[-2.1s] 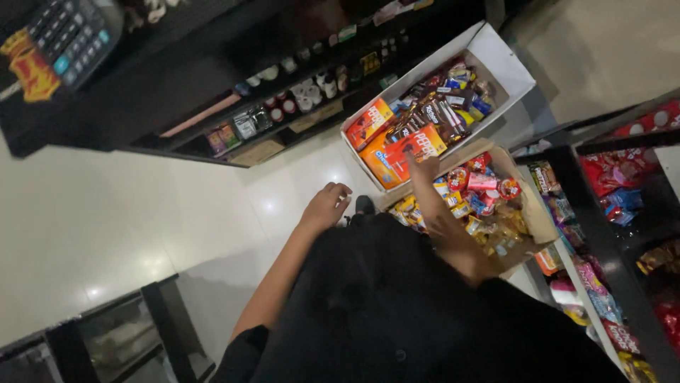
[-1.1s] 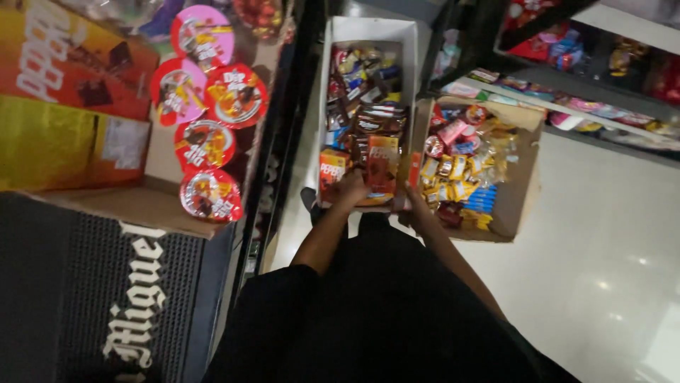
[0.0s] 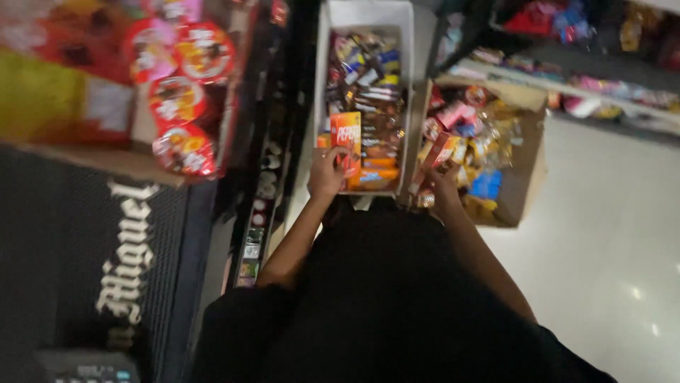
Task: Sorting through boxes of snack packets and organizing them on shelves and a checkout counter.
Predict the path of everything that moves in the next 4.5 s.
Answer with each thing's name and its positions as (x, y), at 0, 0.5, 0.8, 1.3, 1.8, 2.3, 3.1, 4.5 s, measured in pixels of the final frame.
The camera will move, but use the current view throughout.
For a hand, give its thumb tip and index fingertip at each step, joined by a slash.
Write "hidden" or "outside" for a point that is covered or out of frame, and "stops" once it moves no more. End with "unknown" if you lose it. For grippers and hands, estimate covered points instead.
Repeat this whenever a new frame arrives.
orange Pepero box: (441, 152) (365, 52) (93, 10) (35, 9) (31, 15) (36, 4) (57, 15) (57, 15)
orange Pepero box: (345, 138) (273, 178) (122, 193) (27, 134) (34, 87) (51, 113) (37, 102) (37, 102)
orange Pepero box: (323, 144) (323, 144) (323, 144) (323, 144) (323, 144) (323, 144) (323, 144) (340, 170)
left hand: (340, 166)/(345, 152) (271, 229)/(262, 233) (133, 247)/(96, 279) (43, 221)/outside (55, 191)/(3, 189) (51, 189)/outside (117, 199)/(72, 186) (335, 149)/(340, 143)
right hand: (425, 169)/(440, 157) (332, 123)/(345, 82) (75, 125)/outside (110, 94)/outside (32, 165)/outside (42, 107)/outside (112, 159)/(88, 159) (397, 189)/(389, 188)

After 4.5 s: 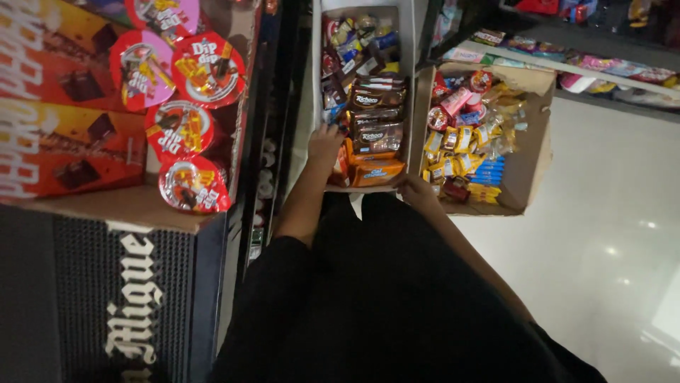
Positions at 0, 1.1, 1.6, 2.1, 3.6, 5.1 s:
orange Pepero box: (340, 165) (241, 219) (4, 171) (56, 139) (94, 118) (65, 149)
orange Pepero box: hidden (349, 107) outside outside outside (50, 38)
left hand: (335, 145)/(340, 139) (226, 292)/(180, 266) outside (5, 240)/outside (12, 237)/outside (361, 170)/(364, 159)
right hand: (405, 186)/(397, 184) (358, 173)/(343, 126) (211, 124)/(181, 29) outside (39, 85)/outside (427, 189)/(425, 184)

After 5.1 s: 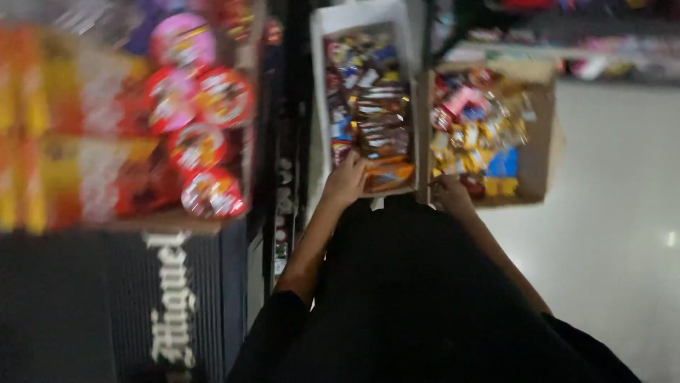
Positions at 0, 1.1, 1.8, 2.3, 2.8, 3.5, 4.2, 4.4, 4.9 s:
clear plastic tray: hidden hidden hidden hidden hidden outside (556, 138) (538, 159) (519, 167)
small yellow snack packet: hidden hidden hidden hidden hidden hidden (526, 128) (516, 148) (495, 145)
small yellow snack packet: hidden hidden hidden hidden hidden hidden (560, 115) (545, 142) (529, 141)
small yellow snack packet: hidden hidden hidden hidden hidden hidden (543, 147) (526, 168) (509, 170)
left hand: (366, 174)/(367, 163) (438, 205)/(437, 199) (464, 200)/(464, 192) (495, 171)/(492, 164) (598, 107)/(598, 97) (638, 57)/(618, 53) (532, 174)/(517, 156) (505, 193)/(496, 174) (475, 198)/(455, 177)
right hand: (435, 187)/(433, 182) (526, 226)/(531, 210) (539, 214)/(540, 204) (555, 168)/(552, 158) (668, 42)/(672, 20) outside (584, 177)/(571, 171) (574, 189)/(565, 186) (560, 154)/(555, 132)

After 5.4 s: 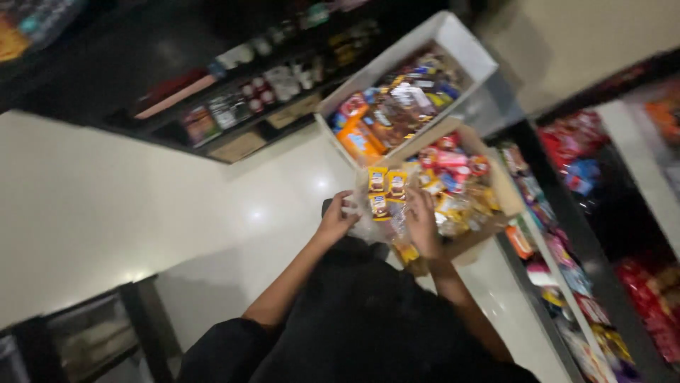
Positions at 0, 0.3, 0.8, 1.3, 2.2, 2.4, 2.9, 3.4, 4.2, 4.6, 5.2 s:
clear plastic tray: (385, 202) (329, 164) outside outside outside outside outside outside outside outside outside
small yellow snack packet: (377, 180) (325, 142) outside outside outside stops
small yellow snack packet: (396, 185) (334, 142) outside outside outside outside hidden hidden hidden hidden outside
small yellow snack packet: (379, 206) (331, 171) (233, 19) outside outside outside outside outside outside outside outside
left hand: (359, 216)/(351, 193) (305, 183)/(293, 159) (185, 36)/(162, 5) outside outside outside outside outside outside outside outside
right hand: (410, 212)/(407, 188) (360, 168)/(350, 142) (244, 16)/outside outside outside outside outside outside outside outside outside

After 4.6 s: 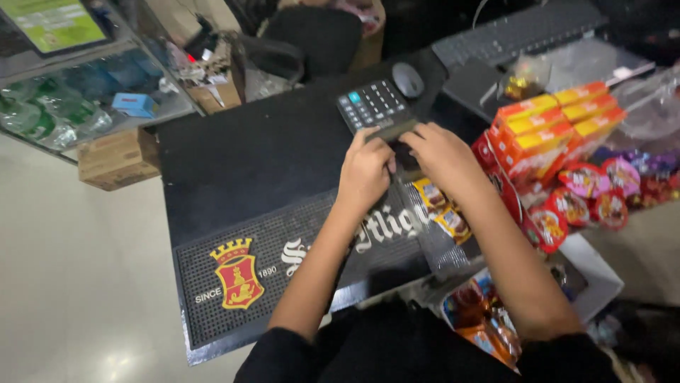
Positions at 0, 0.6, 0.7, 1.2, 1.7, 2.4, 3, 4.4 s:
clear plastic tray: (444, 223) (454, 213) (457, 217) (453, 223) stops
small yellow snack packet: (429, 193) (429, 195) (432, 198) (434, 197) (434, 207) (433, 220) (441, 203) (415, 203)
small yellow snack packet: hidden (465, 191) (470, 197) (467, 195) (468, 207) (466, 215) (470, 202) (438, 196)
small yellow snack packet: (453, 223) (453, 227) (458, 231) (455, 227) (474, 246) (458, 250) stops
left hand: (384, 166)/(388, 167) (457, 281)/(456, 272) (462, 285)/(463, 276) (442, 229)/(446, 218) (455, 201)/(463, 191) (439, 220)/(440, 210) (441, 208)/(440, 195) (406, 207)/(408, 187)
right hand: (417, 154)/(407, 142) (476, 275)/(479, 267) (481, 279)/(483, 272) (460, 240)/(469, 220) (474, 262)/(483, 240) (468, 241)/(461, 225) (467, 232)/(467, 215) (435, 249)/(419, 223)

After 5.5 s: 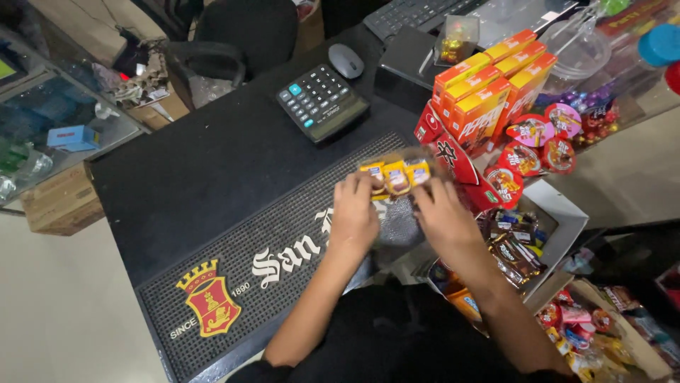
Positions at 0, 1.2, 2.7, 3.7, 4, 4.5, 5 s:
small yellow snack packet: (374, 180) (386, 170) stops
small yellow snack packet: (419, 173) (432, 193) (432, 193) (432, 193) (432, 193) hidden hidden
bunch of yellow snack packets: hidden hidden hidden (570, 282) (446, 224) (387, 196) (383, 188)
small yellow snack packet: hidden hidden hidden (591, 291) (525, 209) (438, 190) (431, 184)
left hand: (365, 202)/(377, 183) (492, 260)/(498, 245) (507, 339)/(506, 331) (585, 338)/(575, 248) (459, 246)/(445, 196) (405, 202)/(388, 176) (393, 195)/(381, 176)
right hand: (415, 217)/(413, 188) (484, 271)/(496, 249) (511, 335)/(524, 329) (579, 299)/(592, 272) (522, 214)/(538, 198) (441, 188)/(444, 166) (425, 200)/(426, 174)

